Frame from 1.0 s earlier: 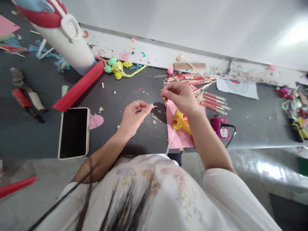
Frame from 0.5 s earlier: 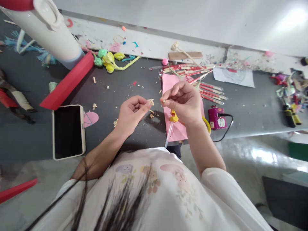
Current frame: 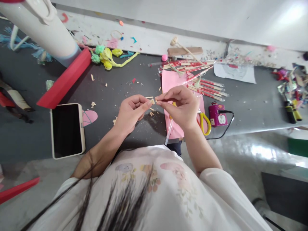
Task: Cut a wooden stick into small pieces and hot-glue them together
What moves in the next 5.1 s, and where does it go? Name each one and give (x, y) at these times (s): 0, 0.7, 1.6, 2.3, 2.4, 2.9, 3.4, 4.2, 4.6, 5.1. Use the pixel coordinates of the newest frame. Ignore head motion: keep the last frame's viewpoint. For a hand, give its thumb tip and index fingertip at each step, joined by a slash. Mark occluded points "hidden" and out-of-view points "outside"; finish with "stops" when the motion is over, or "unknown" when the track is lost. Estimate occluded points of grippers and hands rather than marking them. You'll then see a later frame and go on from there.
small cluster of glued wooden pieces: (153, 101) (152, 101) (153, 103) (154, 102) (152, 100) (155, 106) (157, 113) (155, 105) stops
left hand: (154, 101)/(148, 105) (154, 101)/(148, 106) (154, 104)/(148, 107) (154, 103)/(149, 106) (153, 102)/(150, 104) (155, 110)/(153, 105) (152, 114)/(155, 110) (154, 107)/(150, 108) (157, 106)/(148, 110) (159, 109)/(148, 111)
right hand: (158, 102)/(166, 99) (158, 103)/(159, 100) (159, 104)/(168, 107) (159, 105)/(166, 105) (160, 104)/(164, 101) (159, 108)/(158, 108) (161, 115)/(159, 113) (161, 108)/(159, 107) (157, 106)/(157, 107) (158, 107)/(158, 109)

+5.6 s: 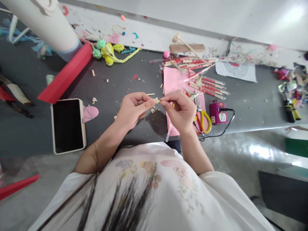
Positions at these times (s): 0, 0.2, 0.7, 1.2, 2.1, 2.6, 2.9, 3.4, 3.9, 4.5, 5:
left hand: (160, 101)/(150, 105) (160, 101)/(150, 106) (161, 104)/(151, 107) (161, 104)/(151, 108) (160, 102)/(153, 105) (162, 103)/(157, 106) (162, 103)/(158, 106) (161, 102)/(154, 105) (157, 98)/(152, 102) (163, 103)/(157, 106) (160, 101)/(155, 104)
right hand: (162, 101)/(161, 102) (161, 102)/(160, 103) (158, 105)/(157, 100) (158, 106)/(156, 102) (161, 103)/(161, 104) (161, 105)/(159, 102) (162, 106)/(162, 102) (167, 104)/(166, 99) (179, 104)/(180, 104) (162, 104)/(157, 101) (165, 103)/(164, 106)

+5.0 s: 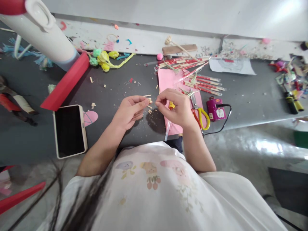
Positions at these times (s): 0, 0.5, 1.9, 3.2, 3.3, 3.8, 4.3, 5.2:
small cluster of glued wooden pieces: (150, 100) (148, 100) (154, 101) (154, 105) (154, 105) (145, 94) (146, 95) (155, 106)
left hand: (153, 101)/(150, 104) (149, 100)/(149, 104) (155, 103)/(150, 106) (156, 105)/(151, 108) (156, 105)/(151, 108) (146, 95)/(143, 99) (146, 96)/(144, 98) (155, 106)/(151, 109)
right hand: (159, 103)/(158, 106) (167, 100)/(167, 106) (153, 104)/(152, 99) (153, 107)/(153, 103) (153, 107)/(153, 103) (161, 107)/(165, 100) (160, 107)/(161, 108) (178, 115)/(180, 105)

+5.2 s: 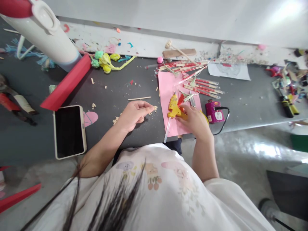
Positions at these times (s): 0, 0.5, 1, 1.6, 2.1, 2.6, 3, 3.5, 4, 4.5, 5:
small cluster of glued wooden pieces: (155, 108) (153, 105) (151, 100) (154, 104) (154, 104) (141, 93) (130, 88) (110, 85) (111, 85) (112, 85) (117, 85)
yellow hot glue gun: (174, 108) (180, 107) (189, 105) (187, 108) (187, 106) (180, 96) (149, 105) (139, 109) (139, 108) (139, 108) (202, 84)
red tassel: (181, 99) (173, 98) (161, 97) (155, 102) (155, 102) (155, 102) (155, 102) (155, 102) (156, 102) stops
left hand: (155, 108)/(152, 110) (154, 105)/(150, 108) (151, 101)/(148, 104) (155, 104)/(153, 106) (155, 105)/(153, 105) (141, 94)/(140, 96) (128, 86)/(129, 92) (106, 85)/(111, 90) (108, 84)/(112, 90) (111, 85)/(114, 90) (114, 84)/(118, 89)
right hand: (177, 117)/(179, 107) (183, 115)/(182, 106) (185, 118)/(180, 112) (187, 118)/(175, 114) (185, 115)/(174, 112) (165, 111)/(168, 101) (149, 114)/(150, 104) (147, 114)/(143, 108) (146, 114)/(143, 108) (146, 114)/(144, 107) (179, 96)/(189, 90)

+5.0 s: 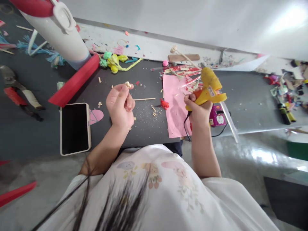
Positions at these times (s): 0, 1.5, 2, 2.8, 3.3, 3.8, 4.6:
small cluster of glued wooden pieces: (128, 84) (133, 86) (143, 90) (150, 94) stops
yellow hot glue gun: (210, 87) hidden (197, 93) (178, 113) stops
red tassel: (165, 104) hidden (182, 93) stops
left hand: (126, 83)/(129, 88) (131, 84)/(132, 90) (143, 90)/(143, 93) (150, 95)/(150, 97) (153, 95)/(151, 100) stops

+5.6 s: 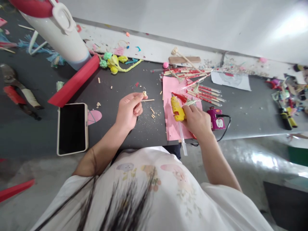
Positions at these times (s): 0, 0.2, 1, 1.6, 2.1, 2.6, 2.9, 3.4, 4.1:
small cluster of glued wooden pieces: (144, 94) (144, 93) (145, 96) (145, 97) (148, 99) (151, 100) (151, 100) stops
yellow hot glue gun: (178, 109) (174, 110) (167, 113) (167, 113) (167, 113) (167, 113) (167, 113) (167, 113) hidden
tiny cut wooden stick piece: hidden hidden hidden (140, 84) (154, 87) (160, 97) (160, 94) (159, 102) (155, 102)
left hand: (145, 95)/(144, 97) (144, 95)/(144, 97) (145, 97)/(144, 100) (144, 96)/(143, 100) (149, 98)/(148, 103) (151, 101)/(150, 104) (151, 100)/(150, 104) (153, 100)/(151, 105) (154, 102)/(150, 106)
right hand: (178, 116)/(183, 111) (176, 116)/(181, 110) (148, 85)/(146, 86) (142, 85)/(141, 87) (153, 86)/(156, 83) (158, 101)/(163, 92) (160, 101)/(161, 97) (158, 104)/(158, 102) (155, 104)/(156, 103)

